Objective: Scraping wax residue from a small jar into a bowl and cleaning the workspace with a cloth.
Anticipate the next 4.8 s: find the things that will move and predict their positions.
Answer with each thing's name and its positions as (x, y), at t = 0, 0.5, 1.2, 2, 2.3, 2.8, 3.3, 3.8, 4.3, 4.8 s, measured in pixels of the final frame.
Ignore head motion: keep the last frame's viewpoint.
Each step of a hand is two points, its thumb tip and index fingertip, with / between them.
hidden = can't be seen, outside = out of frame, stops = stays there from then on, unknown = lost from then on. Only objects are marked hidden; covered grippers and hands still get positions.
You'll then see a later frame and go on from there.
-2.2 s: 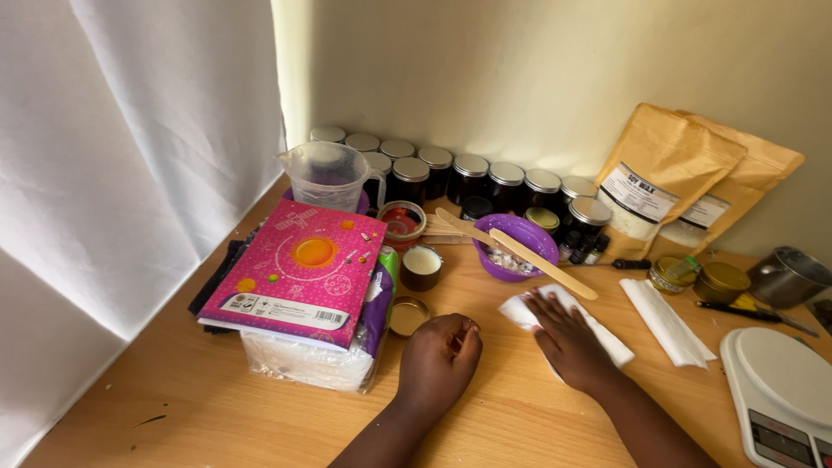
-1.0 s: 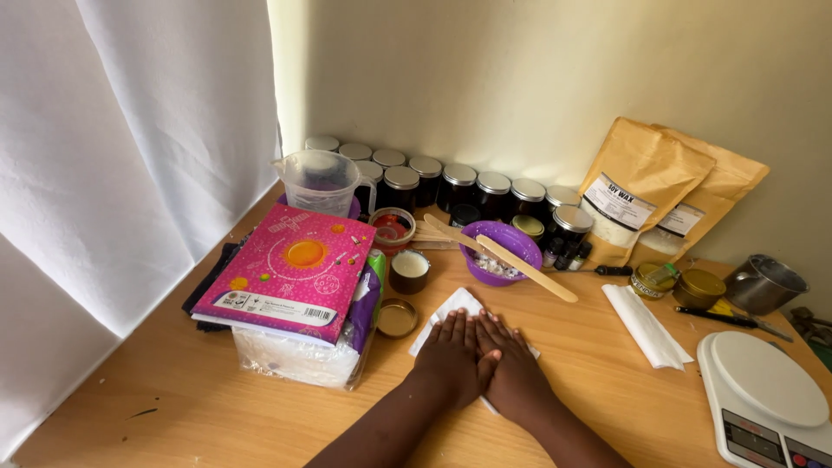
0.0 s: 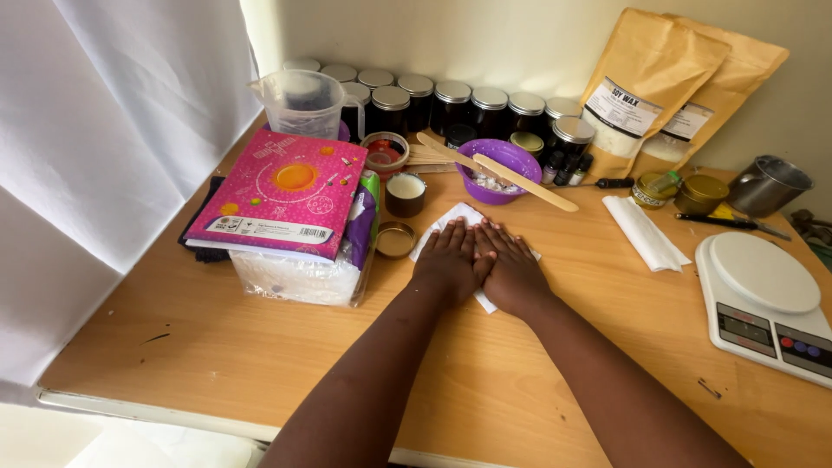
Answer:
white wiping cloth: (471, 250) (473, 245) (472, 232) (468, 252) (473, 265) (475, 285) (490, 300) (514, 313) (491, 252) (487, 233)
left hand: (490, 255)/(472, 232) (494, 245)/(474, 224) (492, 224)/(472, 209) (492, 250)/(469, 232) (495, 265)/(469, 242) (500, 281)/(472, 259) (457, 286)/(460, 281) (501, 315)/(498, 277) (496, 274)/(486, 248) (491, 260)/(480, 233)
right hand: (480, 259)/(477, 231) (479, 253)/(478, 225) (479, 239)/(476, 211) (475, 264)/(474, 233) (478, 276)/(475, 243) (483, 305)/(477, 261) (502, 317)/(493, 291) (531, 311)/(507, 288) (516, 276)/(488, 252) (519, 260)/(487, 235)

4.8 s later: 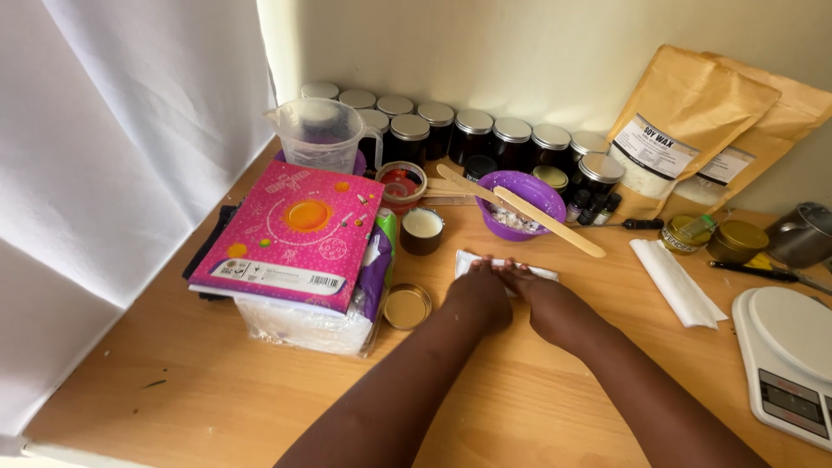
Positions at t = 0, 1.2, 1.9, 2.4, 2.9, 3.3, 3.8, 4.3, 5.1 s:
white wiping cloth: (504, 272) (538, 432) (526, 380) (499, 280) (532, 297) (529, 304) (573, 307) (546, 289) (548, 323)
right hand: (538, 304)/(504, 274) outside (557, 373)/(538, 356) (540, 281)/(537, 263) (549, 288)/(524, 267) (549, 289)/(524, 276) (573, 279)/(570, 306) (562, 276)/(532, 270) (568, 295)/(556, 270)

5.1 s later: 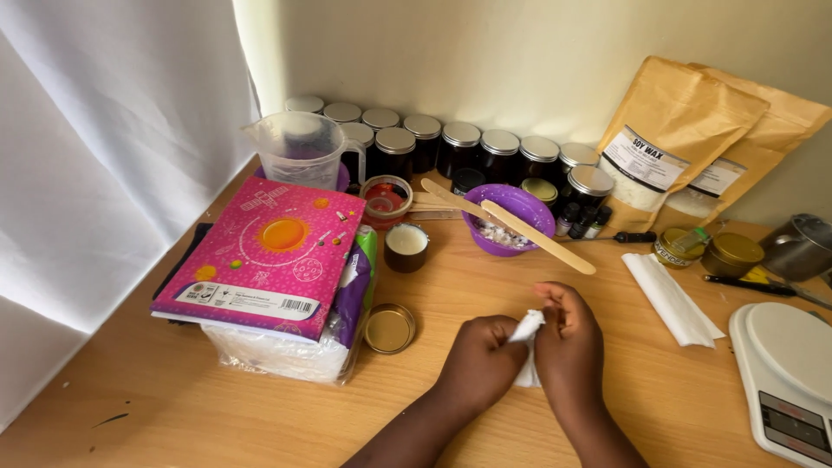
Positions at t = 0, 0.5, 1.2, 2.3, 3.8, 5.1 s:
white wiping cloth: (526, 346) (466, 292) (484, 316) (493, 311) (450, 274) (444, 254)
purple plastic bowl: (508, 220) (508, 220) (507, 235) (497, 258) (542, 263) (504, 258)
wide light wooden stick: (538, 237) (538, 237) (543, 241) (533, 264) (575, 261) (541, 273)
wax-coated wooden stick: (456, 200) (456, 200) (459, 219) (451, 261) (506, 265) (453, 253)
left hand: (515, 346)/(516, 360) (467, 305)/(465, 297) (483, 308)/(467, 321) (490, 333)/(480, 315) (458, 313)/(447, 302) (466, 319)/(455, 281)
right hand: (548, 315)/(535, 289) (501, 254)/(494, 256) (524, 253)/(525, 255) (526, 291)/(525, 301) (584, 283)/(581, 297) (517, 280)/(488, 325)

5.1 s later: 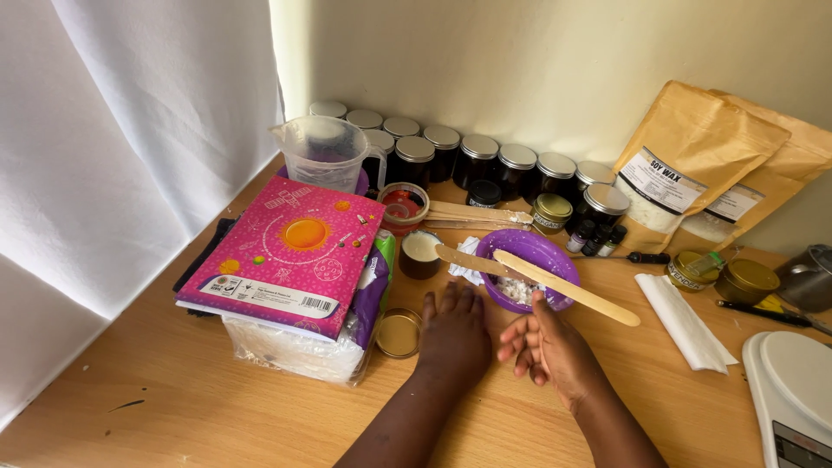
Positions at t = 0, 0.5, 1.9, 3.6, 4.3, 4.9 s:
white wiping cloth: (465, 263) (467, 255) outside outside (520, 384) (522, 339)
purple plastic bowl: (526, 270) (536, 250) stops
wide light wooden stick: (566, 287) (564, 245) stops
wax-coated wooden stick: (476, 263) (510, 267) stops
left hand: (484, 329)/(474, 290) (491, 301)/(476, 277) outside/(553, 467) (549, 375)/(554, 370) (513, 320)/(527, 349) (506, 332)/(510, 330)
right hand: (540, 293)/(508, 336) (531, 323)/(530, 292) outside/(647, 453) outside (529, 349)/(520, 356) (541, 336)/(539, 320)

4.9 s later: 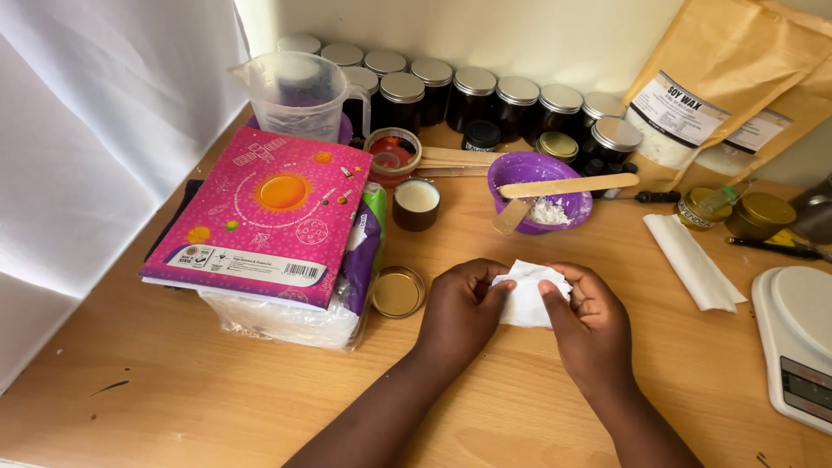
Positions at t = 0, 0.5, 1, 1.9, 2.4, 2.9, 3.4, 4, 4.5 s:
white wiping cloth: (530, 294) (525, 286) (541, 304) (525, 299) (503, 289) (478, 233) (450, 203) stops
purple plastic bowl: (539, 192) (539, 192) (539, 192) (539, 192) (539, 192) (539, 192) (539, 192) (521, 225) (520, 221)
wide light wooden stick: (568, 186) (568, 186) (568, 186) (568, 186) (568, 186) (568, 186) (568, 186) (568, 186) (557, 217)
wax-coated wooden stick: (512, 214) (512, 214) (512, 214) (512, 214) (512, 214) (512, 214) (512, 214) (512, 214) (502, 261)
left hand: (509, 285)/(513, 282) (489, 276)/(491, 267) (521, 300)/(548, 283) (502, 290)/(516, 276) (500, 278)/(500, 280) (453, 253)/(461, 246) (458, 255)/(467, 249) (459, 254)/(463, 247) (468, 256)/(492, 260)
right hand: (547, 286)/(544, 269) (553, 287)/(552, 274) (546, 298)/(542, 263) (528, 302)/(545, 268) (512, 304)/(516, 277) (499, 257)/(494, 241) (568, 218)/(559, 231) (574, 246)/(580, 259) (624, 192)/(620, 196)

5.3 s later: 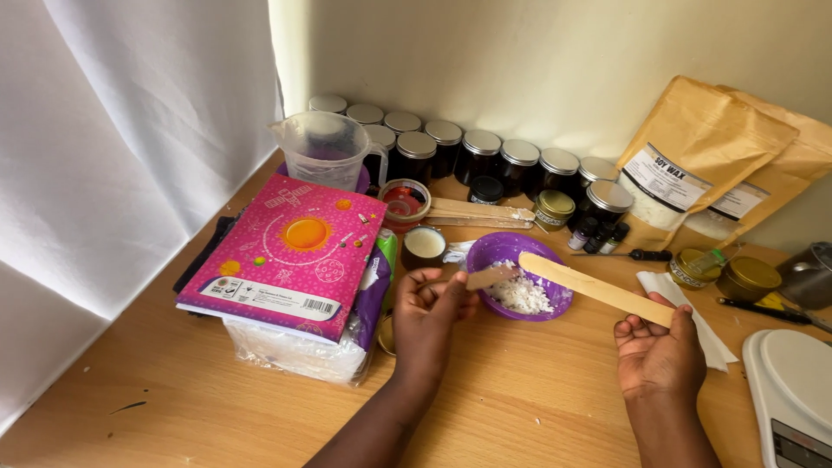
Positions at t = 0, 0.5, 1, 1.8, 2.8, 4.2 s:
white wiping cloth: (456, 254) (456, 254) (456, 254) (456, 254) (456, 254) (428, 265)
wide light wooden stick: (598, 290) (600, 297) (574, 335) (549, 321) (513, 342) (492, 324)
wax-coated wooden stick: (476, 279) (468, 248) stops
small dark jar of white wax: (424, 248) (424, 248) (421, 258) (446, 286) (463, 379) (463, 379)
left hand: (459, 279)/(440, 275) (471, 294)/(437, 241) (443, 293)/(403, 241) (460, 303)/(400, 238) (469, 317)/(448, 277) (436, 274)/(441, 277)
right hand: (685, 307)/(654, 298) (689, 307)/(658, 300) (644, 309)/(624, 313) (617, 303)/(593, 307) (582, 296)/(541, 301) (585, 307)/(584, 289)

